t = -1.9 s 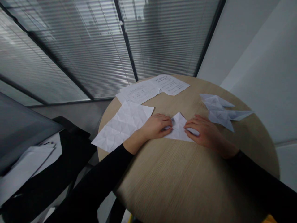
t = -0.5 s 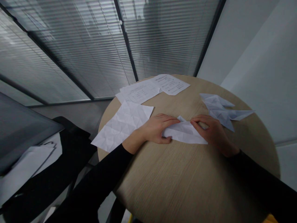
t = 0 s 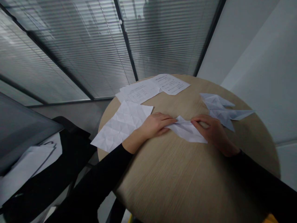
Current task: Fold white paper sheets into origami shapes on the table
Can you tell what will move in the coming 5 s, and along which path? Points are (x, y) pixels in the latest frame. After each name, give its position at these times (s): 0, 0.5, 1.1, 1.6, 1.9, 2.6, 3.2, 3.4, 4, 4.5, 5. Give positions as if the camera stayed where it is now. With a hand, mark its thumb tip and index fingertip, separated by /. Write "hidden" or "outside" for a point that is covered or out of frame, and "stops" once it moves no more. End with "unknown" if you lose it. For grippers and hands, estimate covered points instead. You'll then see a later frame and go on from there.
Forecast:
white paper folded into a triangle: (187, 130) (184, 120) (181, 123) (180, 122) (180, 123) (181, 123) (178, 128) (178, 129) (178, 126) stops
left hand: (170, 128)/(177, 122) (164, 117)/(169, 113) (168, 122)/(167, 120) (163, 119)/(162, 112) (163, 118)/(161, 117) (166, 117)/(162, 120) (164, 121)/(162, 119) (164, 119)/(161, 114) (162, 118)/(160, 118) (166, 120)/(166, 122) (165, 120)/(167, 120)
right hand: (192, 121)/(191, 124) (192, 127)/(192, 119) (192, 122)/(191, 115) (191, 123)/(191, 113) (193, 121)/(191, 118) (192, 121)/(192, 118) (188, 123)/(193, 111) (187, 125)/(190, 109) (189, 124)/(185, 121) (190, 124)/(184, 124) (192, 135)/(187, 128)

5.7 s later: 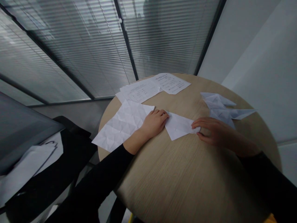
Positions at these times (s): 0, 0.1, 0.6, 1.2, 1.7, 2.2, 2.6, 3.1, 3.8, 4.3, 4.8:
white paper folded into a triangle: (179, 126) (179, 126) (179, 126) (178, 125) (179, 125) (179, 126) (179, 128) (180, 128) (179, 133) (183, 133) (184, 132)
left hand: (165, 120)/(168, 118) (165, 120)/(168, 118) (165, 120)/(168, 118) (165, 120)/(168, 116) (165, 123)/(168, 113) (165, 124)/(168, 113) (170, 125)/(169, 114) (173, 125)/(168, 117) (171, 125)/(170, 121) (172, 129)/(166, 126) (167, 138)/(174, 126)
right hand: (199, 133)/(192, 130) (200, 131)/(192, 129) (196, 131)/(193, 133) (192, 127)/(188, 125) (193, 125)/(186, 119) (192, 126)/(189, 117) (192, 126)/(189, 118) (190, 127)/(188, 117) (191, 129)/(187, 130) (194, 125)/(194, 127) (195, 123)/(195, 124)

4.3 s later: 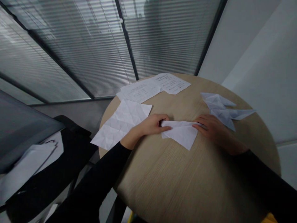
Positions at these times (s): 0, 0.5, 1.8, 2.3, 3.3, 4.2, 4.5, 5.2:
white paper folded into a triangle: (183, 133) (184, 131) (183, 137) (184, 139) (183, 141) (183, 137) (182, 127) (181, 124)
left hand: (172, 129)/(166, 126) (167, 138)/(174, 126) (165, 133)/(166, 133) (167, 138)/(167, 136) (171, 141)/(168, 133) (173, 133)/(173, 130) (172, 123)/(171, 123) (166, 130)/(171, 131)
right hand: (193, 125)/(193, 126) (195, 123)/(194, 124) (196, 131)/(192, 132) (194, 132)/(195, 135) (190, 139)/(189, 135) (192, 130)/(192, 131) (198, 124)/(193, 124) (194, 131)/(192, 132)

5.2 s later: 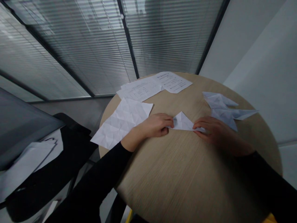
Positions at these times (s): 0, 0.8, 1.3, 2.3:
left hand: (167, 129)/(172, 131) (162, 124)/(169, 130) (164, 123)/(168, 127) (167, 120)/(166, 122)
right hand: (196, 131)/(193, 132) (199, 131)/(194, 130) (198, 126)/(195, 126) (196, 124)/(198, 122)

